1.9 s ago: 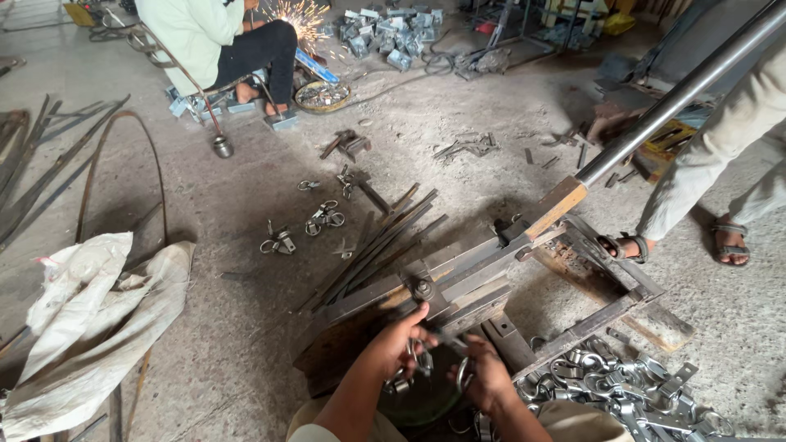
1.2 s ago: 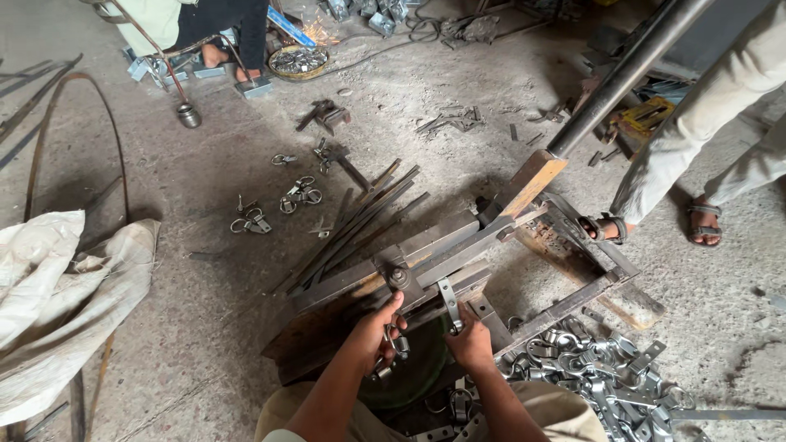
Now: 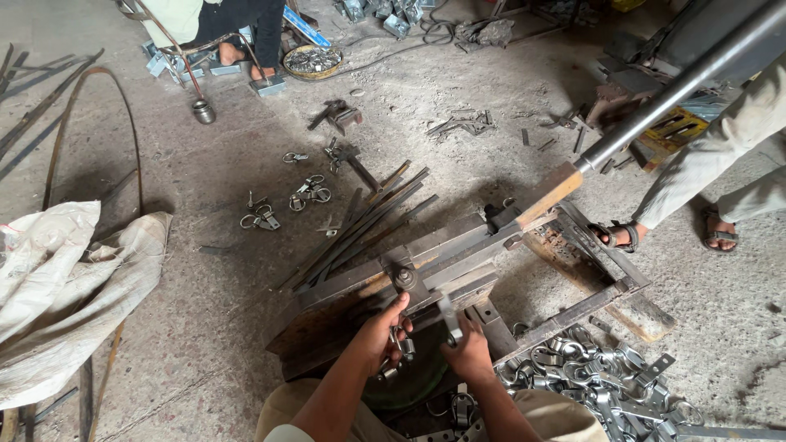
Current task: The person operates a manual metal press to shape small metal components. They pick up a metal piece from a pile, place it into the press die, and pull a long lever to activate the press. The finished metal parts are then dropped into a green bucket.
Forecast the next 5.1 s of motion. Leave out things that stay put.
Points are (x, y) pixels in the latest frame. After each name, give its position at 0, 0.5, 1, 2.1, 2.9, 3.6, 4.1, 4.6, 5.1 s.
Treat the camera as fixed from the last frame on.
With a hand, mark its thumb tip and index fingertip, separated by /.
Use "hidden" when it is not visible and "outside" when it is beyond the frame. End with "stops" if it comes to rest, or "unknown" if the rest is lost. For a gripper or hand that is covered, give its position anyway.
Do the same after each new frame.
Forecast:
metal strap with ring: (451, 320) (478, 307) (449, 311) (495, 319) (284, 204) stops
metal strap with ring: hidden hidden hidden hidden (413, 353) (478, 309) (448, 317) (441, 328) (442, 327)
right hand: (444, 342)/(459, 314) (462, 324)/(479, 316) (437, 325)/(454, 304) (477, 316)/(481, 318) (436, 326)/(421, 340) (461, 328)/(478, 312) (442, 346)/(453, 306) (433, 354)/(446, 312) (433, 351)/(448, 312)

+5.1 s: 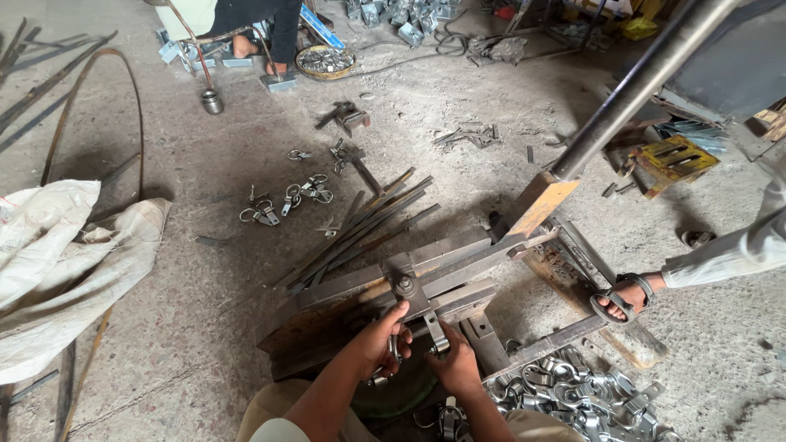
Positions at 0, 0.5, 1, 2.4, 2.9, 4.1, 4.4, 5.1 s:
metal strap with ring: (436, 333) (465, 319) (451, 314) (438, 321) (467, 346) (270, 163) stops
metal strap with ring: hidden hidden hidden hidden hidden (451, 355) (458, 321) (441, 331)
left hand: (401, 301)/(405, 343) (400, 300)/(405, 343) (402, 301)/(406, 342) (400, 302)/(404, 338) (398, 300)/(404, 325) (395, 301)/(411, 337) (397, 304)/(409, 335) (407, 300)/(419, 333)
right hand: (425, 356)/(442, 318) (453, 342)/(471, 324) (440, 330)/(458, 309) (426, 335)/(445, 311) (464, 337)/(471, 337) (453, 333)/(454, 330) (446, 352)/(467, 322) (440, 360)/(450, 326)

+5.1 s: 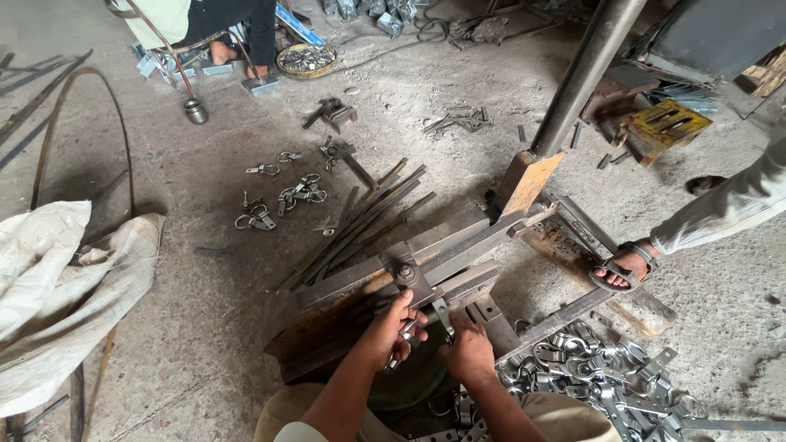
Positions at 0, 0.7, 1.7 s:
metal strap with ring: (443, 318) (449, 315) (480, 298)
right hand: (445, 347)/(453, 313) (448, 339)/(456, 309) (477, 323)/(491, 301)

